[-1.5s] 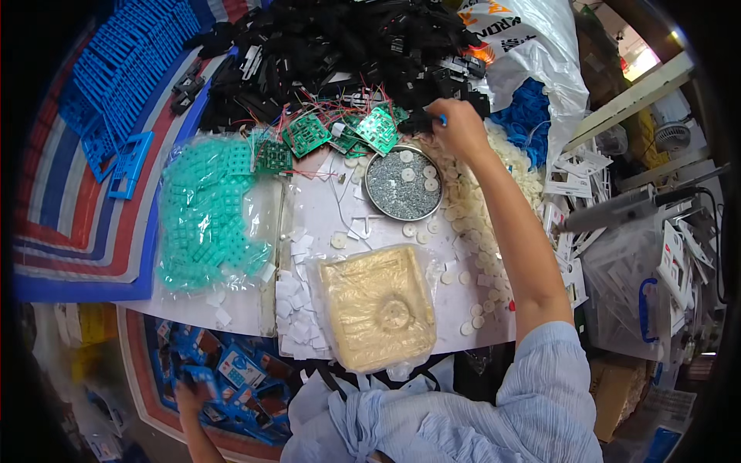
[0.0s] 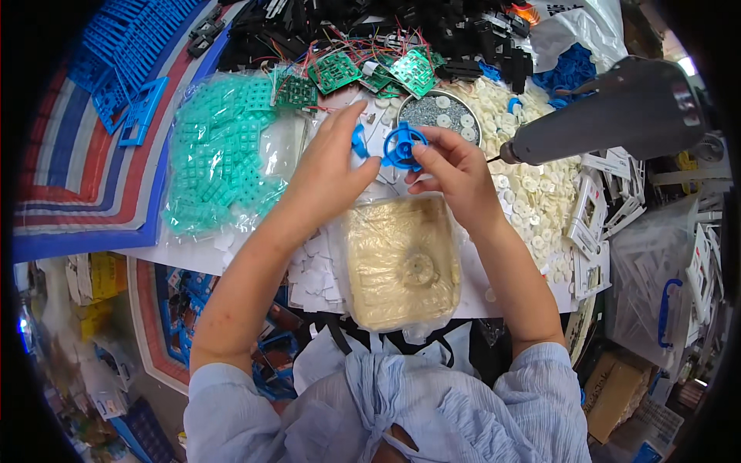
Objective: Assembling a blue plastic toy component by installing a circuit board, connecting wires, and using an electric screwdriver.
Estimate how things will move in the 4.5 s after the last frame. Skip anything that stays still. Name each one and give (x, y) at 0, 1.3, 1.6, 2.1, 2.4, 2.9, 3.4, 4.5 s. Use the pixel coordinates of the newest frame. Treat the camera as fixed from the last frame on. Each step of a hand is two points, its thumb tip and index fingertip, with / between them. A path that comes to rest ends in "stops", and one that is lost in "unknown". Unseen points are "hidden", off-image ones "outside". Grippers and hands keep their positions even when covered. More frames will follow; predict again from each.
blue plastic wheel knob: (404, 147) (426, 265) stops
blue plastic wheel knob: (360, 141) (351, 117) stops
blue plastic toy frame: (142, 112) (142, 112) (142, 112) (142, 112) (217, 76) (431, 206) (335, 170) (397, 208)
left hand: (371, 151)/(365, 107) (409, 316)/(423, 290) (174, 129)/(169, 123) (145, 135)/(134, 140) (170, 163)/(164, 145) (367, 275)/(340, 198) (289, 206)/(301, 183) (361, 205)/(369, 195)
right hand: (418, 148)/(407, 138) (430, 257)/(425, 243) (458, 264)/(456, 243) (473, 261)/(472, 242) (482, 243)/(474, 205) (469, 281)/(445, 231) (551, 240)/(548, 220) (539, 236)/(526, 213)

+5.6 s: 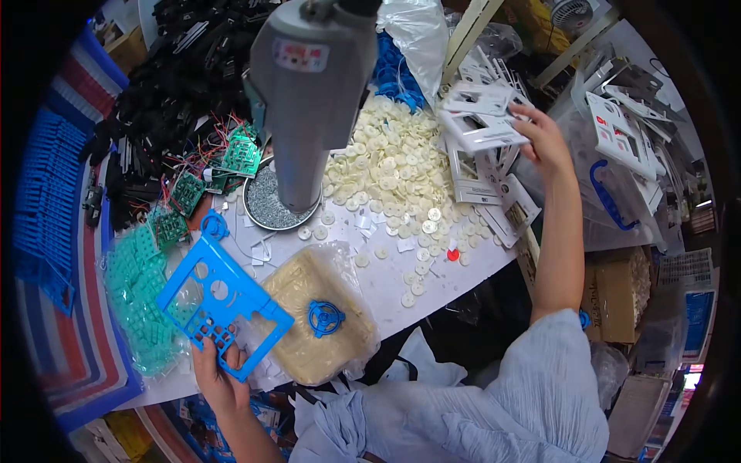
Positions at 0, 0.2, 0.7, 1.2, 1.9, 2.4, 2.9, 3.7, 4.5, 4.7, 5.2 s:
blue plastic toy frame: (225, 304) (239, 293) (278, 296) (390, 311) (387, 335) (380, 340) (404, 365) (400, 351) (409, 365) (411, 368) (414, 348)
white printed faceplate: (482, 125) (482, 141) (492, 214) (398, 339) (391, 357) (374, 355) (405, 380) (410, 366) (410, 375) (412, 378) (415, 384)
white printed faceplate: (486, 97) (495, 91) (516, 167) (435, 251) (416, 276) (459, 297) (448, 377) (455, 351) (468, 350) (470, 349) (498, 332)
left hand: (202, 336)/(205, 320) (213, 329)/(217, 311) (252, 325)/(253, 300) (383, 349)/(362, 308) (371, 357)/(363, 325) (359, 370)/(347, 340) (394, 397)/(391, 361) (403, 378)/(391, 342) (396, 372)/(399, 345) (399, 374)/(403, 349) (372, 327)/(401, 326)
right hand: (508, 127)/(506, 114) (523, 142)/(519, 130) (521, 229)/(530, 216) (448, 355)/(461, 343) (472, 262)/(448, 245) (495, 314)/(518, 237) (454, 371)/(452, 356) (460, 368)/(441, 316) (505, 371)/(451, 331) (507, 367)/(452, 331) (522, 359)/(476, 304)

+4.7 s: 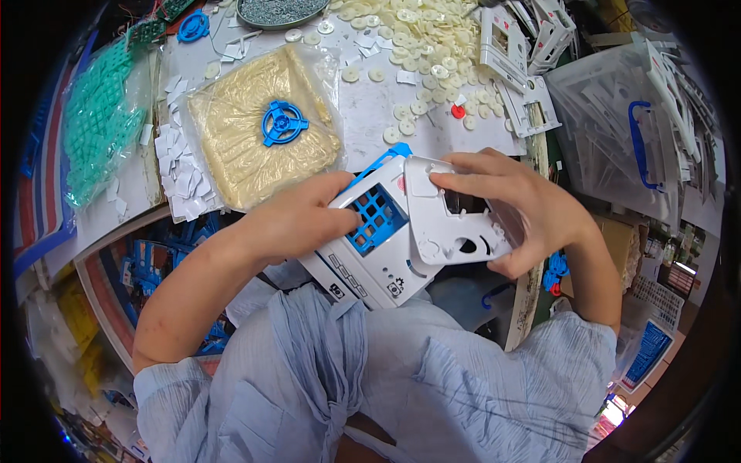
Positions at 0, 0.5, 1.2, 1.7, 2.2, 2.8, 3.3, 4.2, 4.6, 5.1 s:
blue plastic toy frame: (374, 211) (373, 153) (436, 206) (429, 230) (467, 95) (436, 220) (391, 42) (339, 290) (346, 271) (357, 249)
white printed faceplate: (370, 237) (375, 223) (394, 110) (424, 88) (506, 69) (455, 73) (339, 32) (398, 130) (425, 139) (412, 116)
white printed faceplate: (457, 212) (508, 185) (488, 186) (494, 208) (514, 201) (479, 198) (423, 136) (474, 200) (483, 204) (475, 190)
left hand: (355, 223)/(368, 199) (337, 135)/(374, 155) (418, 191)/(428, 129) (445, 165)/(447, 132) (491, 170)/(466, 102) (463, 168)/(448, 159) (380, 126)/(402, 133) (373, 174)/(386, 198) (391, 164)/(391, 185) (399, 184)/(412, 168)
right hand: (496, 257)/(441, 176) (537, 232)/(484, 144) (464, 261)/(501, 141) (488, 231)/(475, 139) (505, 186)/(498, 124) (451, 227)/(491, 134) (396, 203)/(457, 79) (511, 251)/(467, 174) (537, 246)/(478, 183) (491, 259)/(476, 152)

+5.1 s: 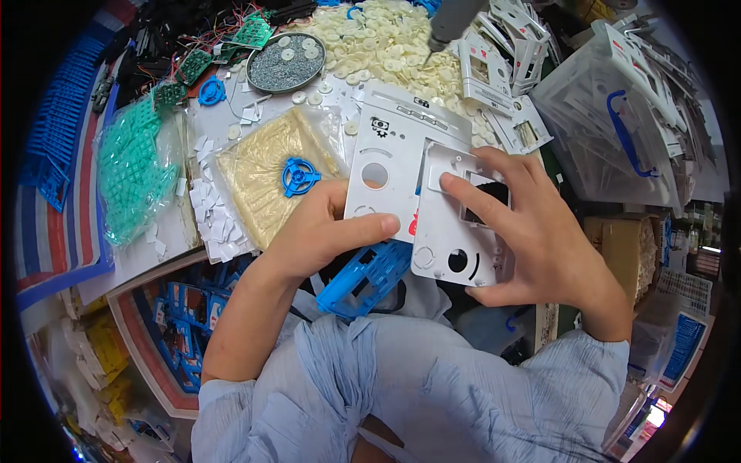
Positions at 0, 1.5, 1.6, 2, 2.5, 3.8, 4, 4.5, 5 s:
blue plastic toy frame: (366, 275) (305, 269) (305, 269) (311, 272) (332, 272) (339, 247) (293, 222) (313, 179) (314, 172)
white printed faceplate: (399, 162) (381, 237) (381, 238) (396, 247) (407, 255) hidden hidden hidden hidden
white printed faceplate: (461, 216) (495, 221) (497, 222) (521, 212) (503, 242) hidden hidden hidden hidden
white printed faceplate: (486, 75) (486, 75) (486, 75) (486, 75) (486, 75) (486, 75) (486, 75) (484, 57) (405, 143)
left hand: (393, 219)/(406, 205) (342, 205)/(353, 220) (342, 205)/(353, 220) (357, 210)/(361, 228) (392, 220)/(392, 239) (312, 229)/(313, 195) (241, 196)/(246, 178) (250, 174)/(265, 157) (258, 168)/(275, 158)
right hand: (487, 275)/(454, 184) (576, 197)/(448, 183) (576, 197)/(449, 183) (597, 205)/(480, 173) (574, 245)/(469, 212) (469, 246)/(470, 249) (455, 236)/(446, 229) (468, 76)/(483, 78) (412, 200)/(427, 189)

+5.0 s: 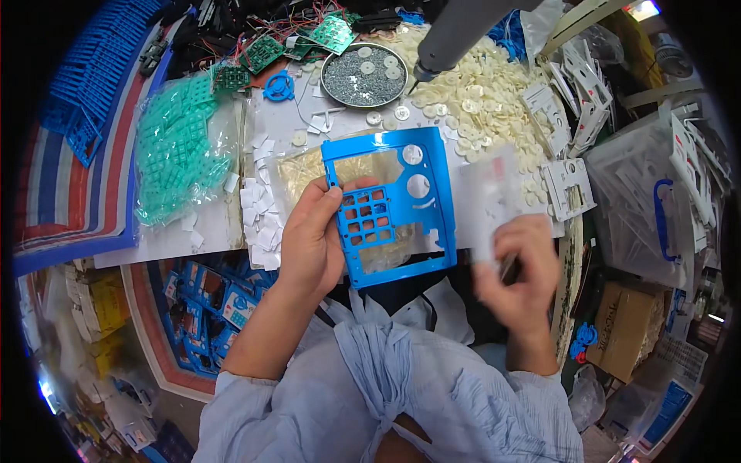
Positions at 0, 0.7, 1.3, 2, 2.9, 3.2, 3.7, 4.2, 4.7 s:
blue plastic toy frame: (389, 206) (378, 221) (363, 235) (374, 222) (382, 187) (378, 108) (349, 179) (358, 206) (349, 204)
white printed faceplate: (491, 208) (378, 240) (352, 261) (368, 242) (369, 205) (348, 153) (344, 136) (347, 168) (336, 172)
left hand: (333, 188)/(350, 180) (332, 217)/(336, 185) (301, 252)/(299, 214) (314, 259)/(321, 229) (312, 218)/(332, 211) (201, 141)/(271, 135) (297, 214)/(297, 181) (325, 256)/(289, 201) (317, 247)/(295, 196)
right hand: (480, 260)/(498, 255) (418, 244)/(420, 191) (388, 276)/(392, 212) (412, 248)/(413, 196) (422, 220)/(430, 164) (408, 206)/(417, 144) (415, 174)/(419, 119) (398, 185)/(395, 148) (383, 179)/(383, 138)

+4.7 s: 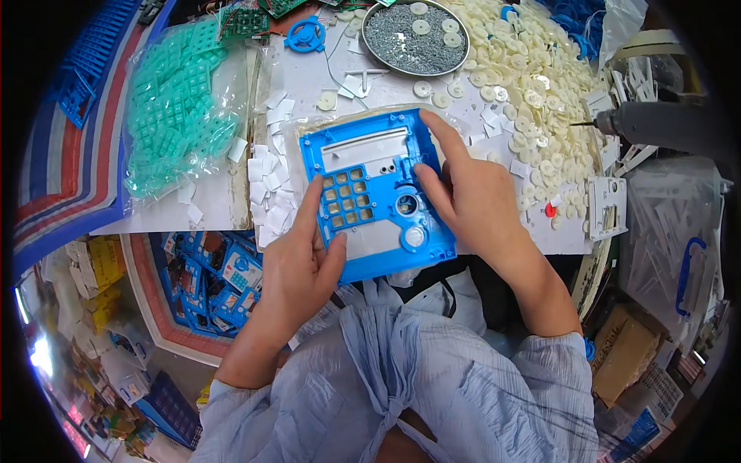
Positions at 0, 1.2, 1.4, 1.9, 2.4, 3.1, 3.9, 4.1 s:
blue plastic toy frame: (377, 194) (372, 179) stops
small white plastic disc: (456, 89) (457, 89) (457, 90) (398, 222) (403, 195) stops
grey electric screwdriver: (669, 125) (669, 125) (669, 125) (669, 125) (669, 125) (669, 125) (640, 79) (644, 110)
left hand: (334, 239)/(311, 177) (334, 239)/(371, 198) (339, 237)/(370, 198) (398, 232)/(395, 249) (374, 220)/(381, 197) (373, 228)/(392, 206) (432, 49)/(427, 40) (440, 47)/(430, 41)
right hand: (421, 168)/(428, 117) (464, 97)/(470, 89) (456, 102)/(464, 95) (415, 236)/(419, 221) (414, 195)/(431, 200) (430, 191)/(437, 172) (637, 52)/outside (621, 76)/(595, 23)

